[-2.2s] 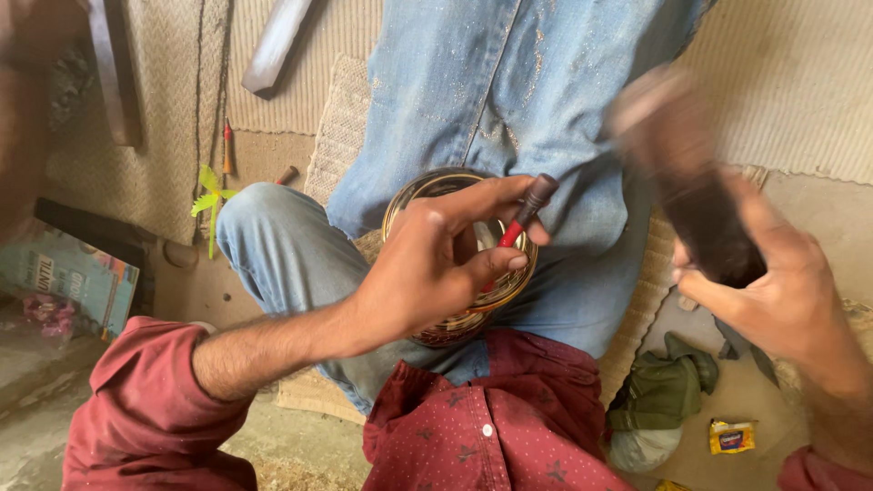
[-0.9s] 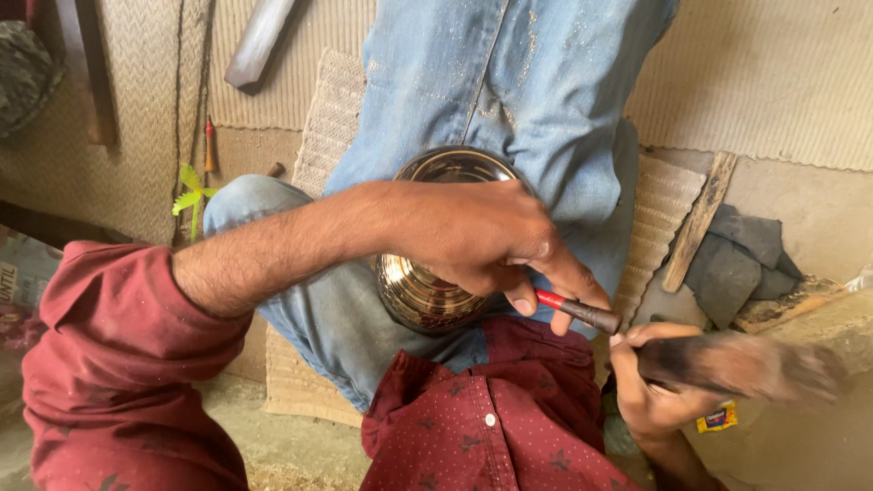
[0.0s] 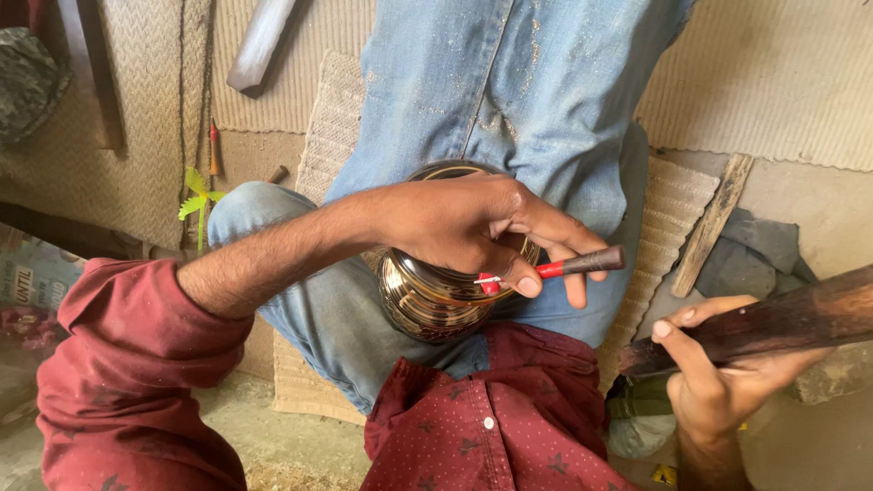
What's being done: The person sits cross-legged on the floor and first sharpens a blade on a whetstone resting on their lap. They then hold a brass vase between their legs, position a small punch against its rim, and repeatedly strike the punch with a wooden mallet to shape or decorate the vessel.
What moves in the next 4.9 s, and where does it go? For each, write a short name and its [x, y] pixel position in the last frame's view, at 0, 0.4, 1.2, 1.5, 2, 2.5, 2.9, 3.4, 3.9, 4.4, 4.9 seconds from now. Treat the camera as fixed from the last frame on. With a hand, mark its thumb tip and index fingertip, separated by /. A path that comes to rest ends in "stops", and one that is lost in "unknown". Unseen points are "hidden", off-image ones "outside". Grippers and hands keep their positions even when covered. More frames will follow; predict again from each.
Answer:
red-banded metal punch: [559, 269] [552, 251] [504, 231] [525, 267] [544, 329] [529, 352] [546, 269] [543, 267] [513, 224] [501, 234] [524, 298]
dark wooden mallet: [757, 327] [663, 252] [675, 180] [746, 250] [665, 356] [753, 427] [701, 314] [707, 278] [694, 187] [669, 205] [718, 325]
left hand: [535, 301]/[614, 260] [532, 281]/[601, 228] [505, 262]/[529, 177] [513, 296]/[569, 239] [506, 345]/[595, 347] [496, 360]/[588, 386] [518, 303]/[601, 256] [517, 303]/[594, 271] [504, 261]/[545, 184] [497, 266]/[526, 182] [495, 318]/[574, 289]
right hand: [665, 318]/[792, 284] [652, 303]/[682, 250] [686, 269]/[710, 167] [678, 320]/[755, 249] [624, 355]/[665, 353] [626, 352]/[655, 360] [629, 326]/[707, 301] [644, 322]/[715, 271] [656, 280]/[706, 189] [689, 287]/[711, 186] [651, 347]/[734, 312]

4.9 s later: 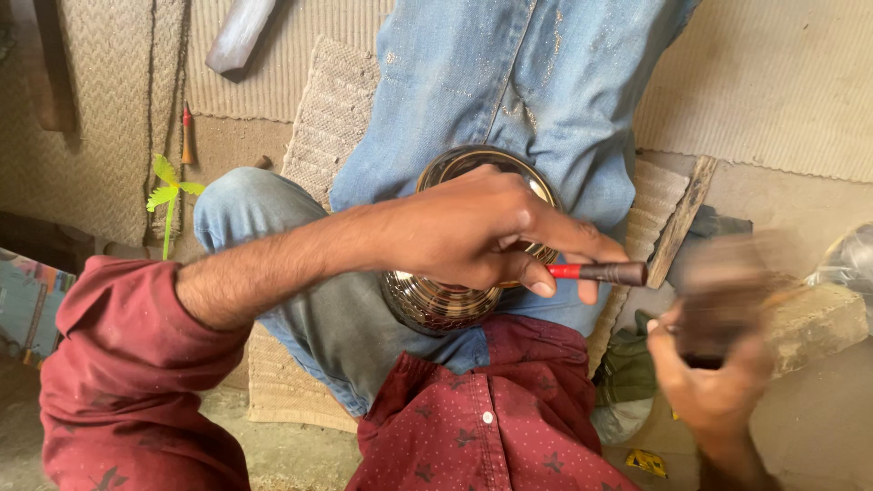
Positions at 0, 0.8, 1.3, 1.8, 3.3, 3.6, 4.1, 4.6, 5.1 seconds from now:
red-banded metal punch: [577, 271] [586, 263] [579, 260] [573, 245] [546, 234] [559, 279] [546, 312] [546, 308] [567, 257]
dark wooden mallet: [726, 300] [695, 347] [768, 322] [732, 255] [801, 231] [797, 323] [736, 417] [681, 379] [725, 309]
left hand: [544, 294]/[632, 259] [548, 287]/[639, 276] [548, 292]/[636, 269] [547, 276]/[626, 246] [539, 269]/[592, 196] [526, 307]/[618, 275] [511, 323]/[611, 336] [512, 313]/[594, 342] [530, 293]/[624, 269]
right hand: [662, 325]/[742, 288] [633, 330]/[722, 342] [666, 318]/[792, 308] [650, 298]/[725, 246] [714, 285]/[769, 242] [673, 314]/[738, 294] [645, 329]/[672, 341] [649, 325]/[676, 340] [657, 311]/[755, 297]

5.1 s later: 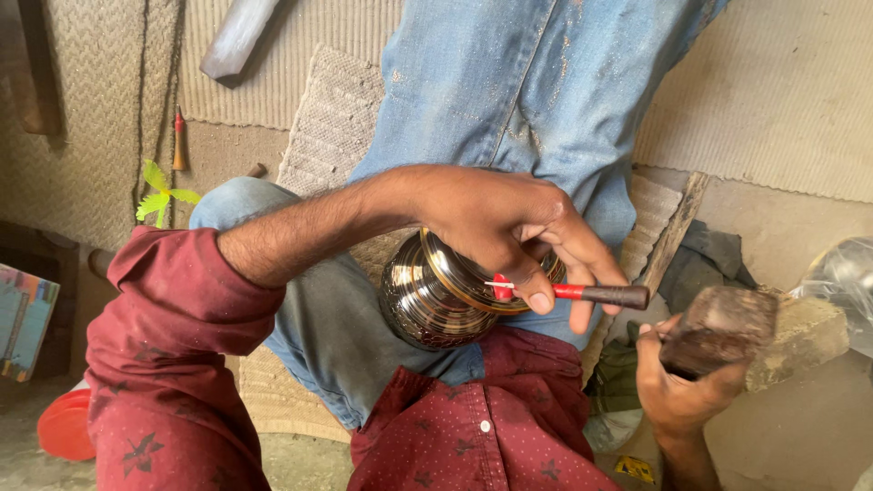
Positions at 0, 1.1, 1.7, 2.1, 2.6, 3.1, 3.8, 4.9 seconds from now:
red-banded metal punch: [577, 292] [565, 257] [544, 229] [530, 226] [495, 232] [480, 233] [341, 236] [388, 341]
dark wooden mallet: [719, 331] [742, 271] [703, 153] [654, 161] [698, 102] [645, 120] [626, 286] hidden
left hand: [541, 326]/[633, 305] [544, 289]/[612, 240] [529, 263]/[578, 187] [530, 259]/[556, 181] [498, 255]/[509, 183] [488, 257]/[486, 190] [356, 248]/[341, 216] [393, 349]/[385, 324]
right hand: [653, 330]/[748, 322] [647, 313]/[731, 274] [662, 260]/[681, 173] [660, 249]/[672, 139] [703, 208]/[723, 146] [707, 207]/[698, 97] [612, 281]/[645, 244] [542, 262]/[493, 244]

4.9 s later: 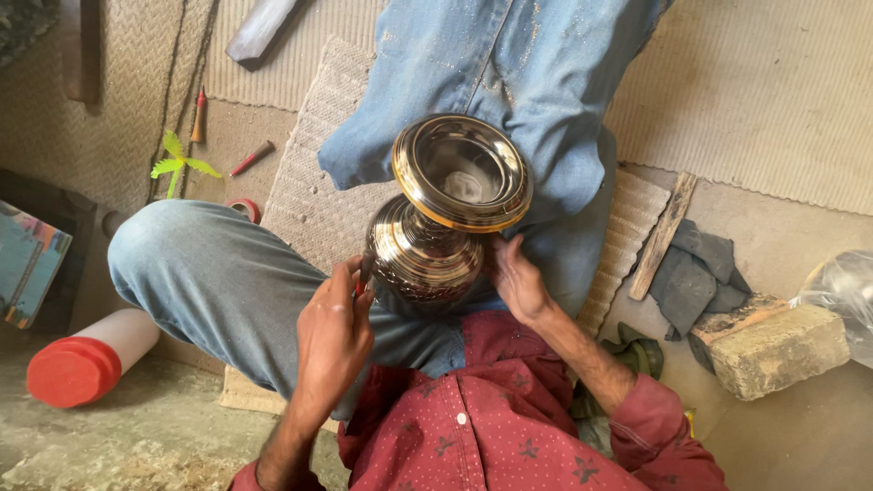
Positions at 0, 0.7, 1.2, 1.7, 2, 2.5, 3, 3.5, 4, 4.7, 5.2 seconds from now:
red-banded metal punch: [362, 280] [400, 188] [538, 148] [538, 146] [540, 148] [578, 161] [587, 190] [588, 209] [589, 223] [563, 160] [555, 151]
dark wooden mallet: hidden [590, 311] [732, 201] [741, 110] [759, 171] [687, 159] [642, 241] [685, 255] [630, 285] [672, 211] [665, 132]
left hand: [366, 289]/[360, 262] [419, 220]/[406, 168] [544, 177]/[549, 106] [546, 175]/[545, 104] [548, 174]/[551, 106] [570, 192]/[607, 124] [565, 219]/[622, 161] [560, 234]/[632, 193] [557, 245]/[635, 220] [556, 193]/[600, 127] [556, 183]/[588, 112]
right hand: [517, 224]/[476, 216] [594, 282]/[595, 254] [697, 239]/[719, 203] [690, 198]/[725, 160] [694, 206]/[702, 189] [664, 237]/[681, 171] [620, 285]/[660, 238] [614, 290]/[673, 250] [596, 311]/[649, 284] [631, 254]/[684, 199] [645, 217]/[662, 136]

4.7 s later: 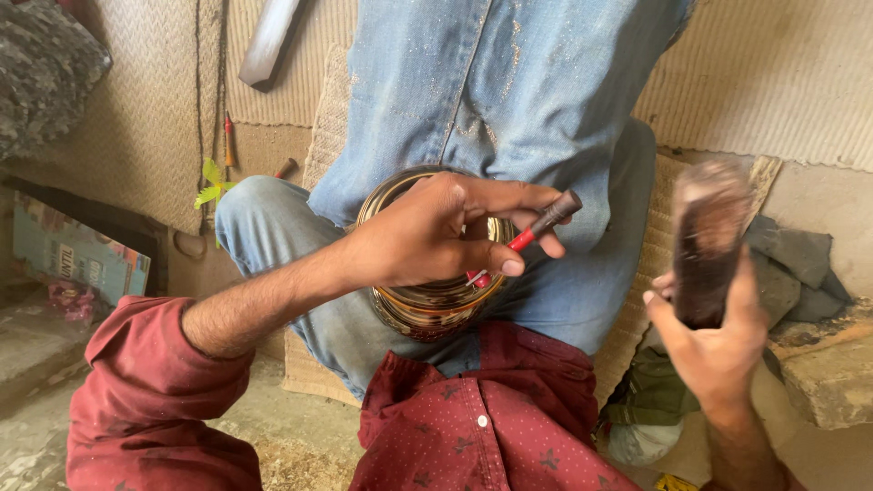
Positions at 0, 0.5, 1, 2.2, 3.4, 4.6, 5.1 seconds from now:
red-banded metal punch: [528, 236] [516, 227] [480, 220] [521, 261] [527, 250] [477, 222] [476, 247]
dark wooden mallet: [708, 245] [693, 156] [685, 109] [642, 257] [667, 285] [674, 141] [628, 225]
left hand: [520, 274]/[573, 195] [520, 263]/[556, 178] [483, 252]/[491, 179] [508, 292]/[556, 233] [515, 287]/[576, 220] [479, 257]/[499, 175] [476, 271]/[500, 210]
right hand: [654, 293]/[724, 233] [664, 261]/[690, 162] [680, 225]/[688, 104] [647, 301]/[675, 258] [621, 316]/[696, 282] [656, 253]/[681, 140] [666, 269]/[698, 209]

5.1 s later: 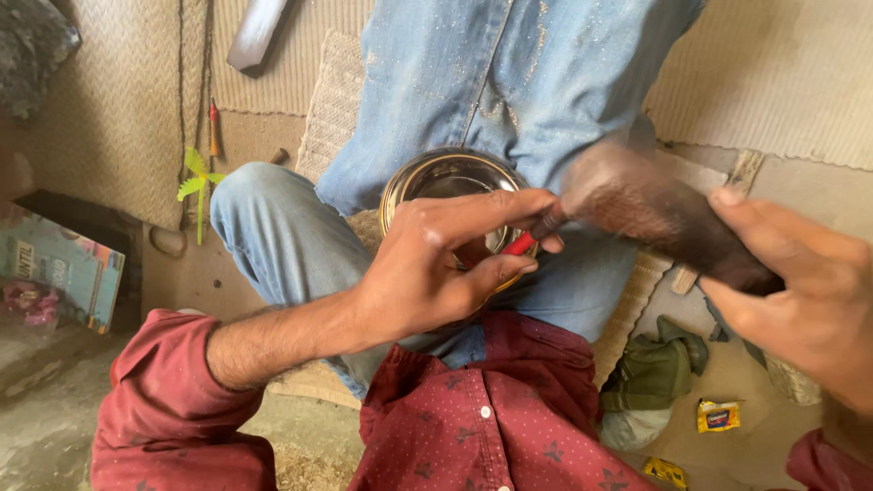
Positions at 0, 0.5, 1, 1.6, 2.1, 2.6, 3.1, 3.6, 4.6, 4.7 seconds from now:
red-banded metal punch: [527, 240] [571, 284] [568, 323] [571, 261] [561, 244] [560, 249] [536, 223] [509, 213] [544, 262] [552, 265]
dark wooden mallet: [668, 218] [768, 299] [687, 396] [736, 371] [718, 249] [670, 254] [706, 175] [683, 140] [690, 262] [778, 264]
left hand: [525, 268]/[558, 198] [543, 311]/[627, 270] [528, 337]/[623, 335] [543, 279]/[619, 248] [542, 280]/[620, 210] [541, 282]/[617, 221] [534, 258]/[581, 171] [511, 246]/[528, 156] [526, 290]/[591, 227] [533, 295]/[606, 235]
right hand: [709, 265]/[749, 199] [645, 329]/[712, 298] [631, 339]/[684, 347] [622, 319]/[663, 319] [634, 301]/[704, 278] [663, 297]/[722, 256] [679, 265]/[715, 183] [707, 232]/[707, 118] [687, 319]/[751, 246] [677, 327]/[740, 268]

